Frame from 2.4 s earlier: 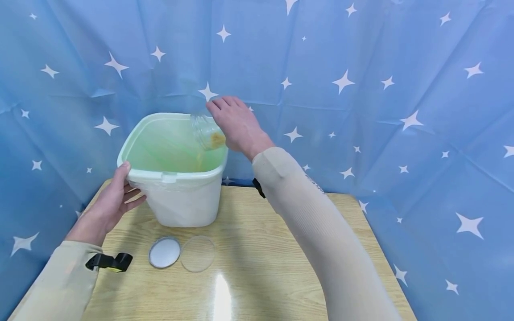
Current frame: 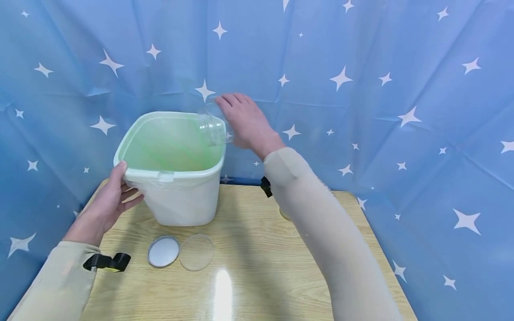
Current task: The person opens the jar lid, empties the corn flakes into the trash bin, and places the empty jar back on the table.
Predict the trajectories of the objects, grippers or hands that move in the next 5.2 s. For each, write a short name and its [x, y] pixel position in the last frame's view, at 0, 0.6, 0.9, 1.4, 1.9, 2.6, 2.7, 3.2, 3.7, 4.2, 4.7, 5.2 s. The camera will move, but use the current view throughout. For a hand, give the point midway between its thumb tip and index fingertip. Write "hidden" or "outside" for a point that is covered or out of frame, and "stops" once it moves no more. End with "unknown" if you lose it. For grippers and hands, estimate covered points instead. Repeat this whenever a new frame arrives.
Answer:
wide clear plastic jar: [220, 126] [243, 123] [255, 130] [271, 158] [279, 181] [299, 215] [302, 219] [317, 235] [323, 237] [326, 234] stops
right hand: [231, 117] [252, 122] [267, 131] [281, 159] [289, 184] [307, 218] [309, 222] [324, 236] [331, 238] [335, 237] [339, 237] [348, 216]

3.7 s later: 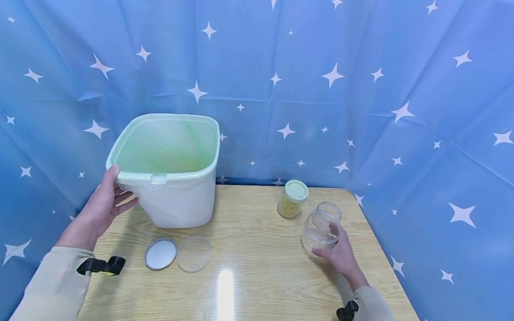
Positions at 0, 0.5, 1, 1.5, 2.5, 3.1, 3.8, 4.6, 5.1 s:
small glass jar of corn flakes: [292, 202] [292, 202] [292, 202] [292, 202] [292, 202] [287, 200] [284, 197] [276, 202] [274, 205]
light green jar lid: [296, 190] [296, 190] [296, 190] [296, 190] [296, 190] [295, 190] [293, 190] [283, 195] [277, 194]
right hand: [328, 236] [332, 235] [336, 234] [344, 213] [289, 221] [297, 207] [295, 203] [285, 206] [279, 208]

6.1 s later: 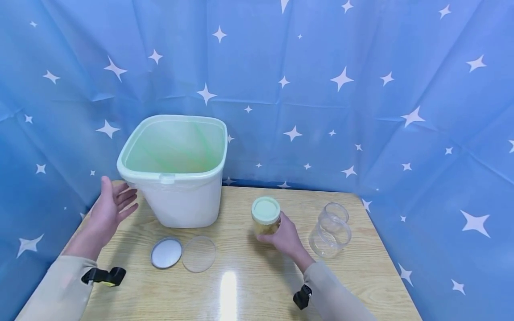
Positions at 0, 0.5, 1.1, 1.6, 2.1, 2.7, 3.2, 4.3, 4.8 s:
small glass jar of corn flakes: [266, 221] [258, 233] [253, 239] stops
light green jar lid: [266, 210] [256, 221] [248, 228] [248, 230] [247, 232] [245, 231] stops
left hand: [127, 181] [155, 216] [220, 229] [260, 231] [262, 235] [259, 231] [259, 239] [256, 240] [256, 232]
right hand: [269, 224] [263, 236] [257, 242] stops

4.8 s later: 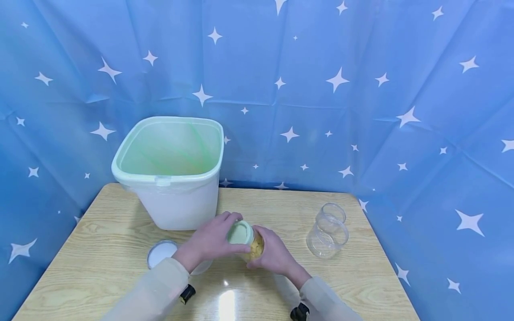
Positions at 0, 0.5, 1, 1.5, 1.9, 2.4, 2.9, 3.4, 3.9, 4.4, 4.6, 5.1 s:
light green jar lid: [239, 235] [239, 240] [239, 237] [235, 236] [224, 230] [200, 237] [174, 247] [141, 237] [136, 239] [135, 242] [134, 247] [137, 250]
left hand: [253, 234] [251, 244] [252, 240] [250, 239] [238, 232] [214, 236] [187, 245] [152, 234] [143, 237] [142, 240] [141, 244] [143, 250]
right hand: [253, 248] [253, 248] [254, 248] [256, 248] [261, 248] [266, 248] stops

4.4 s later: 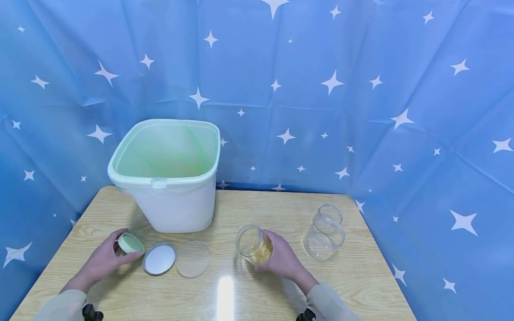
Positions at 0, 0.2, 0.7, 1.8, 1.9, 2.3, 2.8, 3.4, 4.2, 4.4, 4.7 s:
small glass jar of corn flakes: [255, 245] [254, 245] [255, 245] [255, 236] [255, 235] [254, 223] [248, 205] [246, 175] [237, 154] [235, 149] [230, 141]
left hand: [138, 242] [138, 247] [140, 252] [125, 215] [123, 209] [114, 187] [119, 174] [128, 173] [133, 173] stops
right hand: [262, 251] [262, 251] [263, 251] [263, 241] [263, 239] [260, 230] [256, 211] [255, 181] [248, 161] [247, 158] [245, 147]

